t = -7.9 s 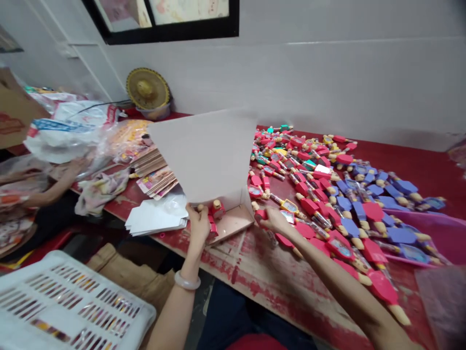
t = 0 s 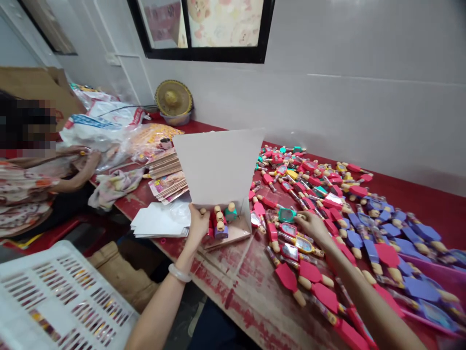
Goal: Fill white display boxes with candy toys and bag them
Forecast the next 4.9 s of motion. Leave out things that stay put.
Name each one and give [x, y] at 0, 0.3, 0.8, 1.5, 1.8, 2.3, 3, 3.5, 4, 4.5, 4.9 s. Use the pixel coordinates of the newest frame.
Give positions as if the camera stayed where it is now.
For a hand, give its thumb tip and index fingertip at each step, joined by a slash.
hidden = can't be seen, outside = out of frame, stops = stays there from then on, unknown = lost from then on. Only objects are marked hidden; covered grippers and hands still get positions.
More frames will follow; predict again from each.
white display box with printed lid: [223, 194] [222, 196] [222, 197] [222, 198] [223, 196] [221, 198] hidden hidden [190, 217] [207, 207] [213, 207]
green candy toy: [287, 215] [241, 224] [229, 219] [228, 222] [228, 222] [228, 222] [228, 222] [228, 222] [228, 222] [228, 222] hidden
green candy toy: hidden [285, 218] [285, 218] [278, 210] [240, 228] [234, 227] [225, 240] [225, 240] [225, 240] [225, 240] hidden
green candy toy: hidden hidden hidden hidden hidden hidden hidden [225, 181] [252, 204] [275, 224] [252, 229]
right hand: [294, 218]/[293, 218] [256, 227]/[247, 225] [238, 221]/[227, 215] [280, 208]/[284, 206] [249, 223]/[253, 221] [231, 229]/[236, 221] [256, 193]/[255, 189] [221, 179]/[224, 171] [259, 205]/[254, 197] [275, 228]/[271, 216] [256, 232]/[252, 227]

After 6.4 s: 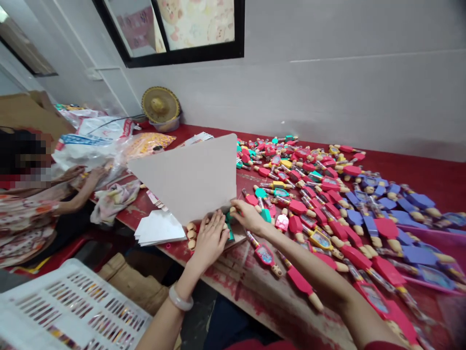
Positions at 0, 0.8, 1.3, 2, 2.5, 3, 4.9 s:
yellow candy toy: hidden hidden hidden [315, 228] [235, 216] [231, 208] [234, 210]
yellow candy toy: hidden hidden [279, 184] [279, 184] [279, 184] [279, 184] [267, 165]
right hand: [234, 211]/[230, 206] [235, 208]/[235, 208] [305, 201]/[302, 204] [317, 238]/[317, 230] [236, 219]/[233, 221] [237, 214]/[228, 210] [268, 165]/[267, 160]

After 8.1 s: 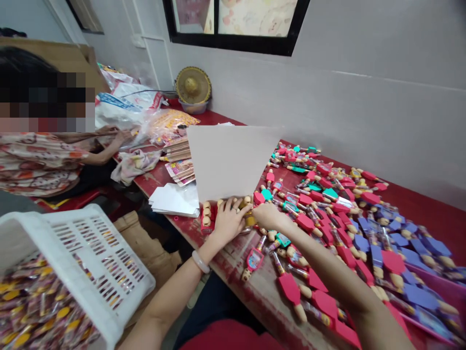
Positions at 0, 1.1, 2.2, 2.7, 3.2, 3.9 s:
white display box with printed lid: [228, 191] [244, 239] [230, 215] [229, 215] stops
left hand: [243, 219]/[250, 206] [192, 216]/[207, 218] [207, 236]/[206, 233] [208, 235]/[206, 232] [208, 236]/[207, 232] [218, 201]/[217, 194]
right hand: [256, 220]/[253, 217] [287, 220]/[273, 229] [253, 229]/[249, 225] [250, 229]/[247, 228] [253, 179]/[249, 169] [222, 212]/[226, 193]

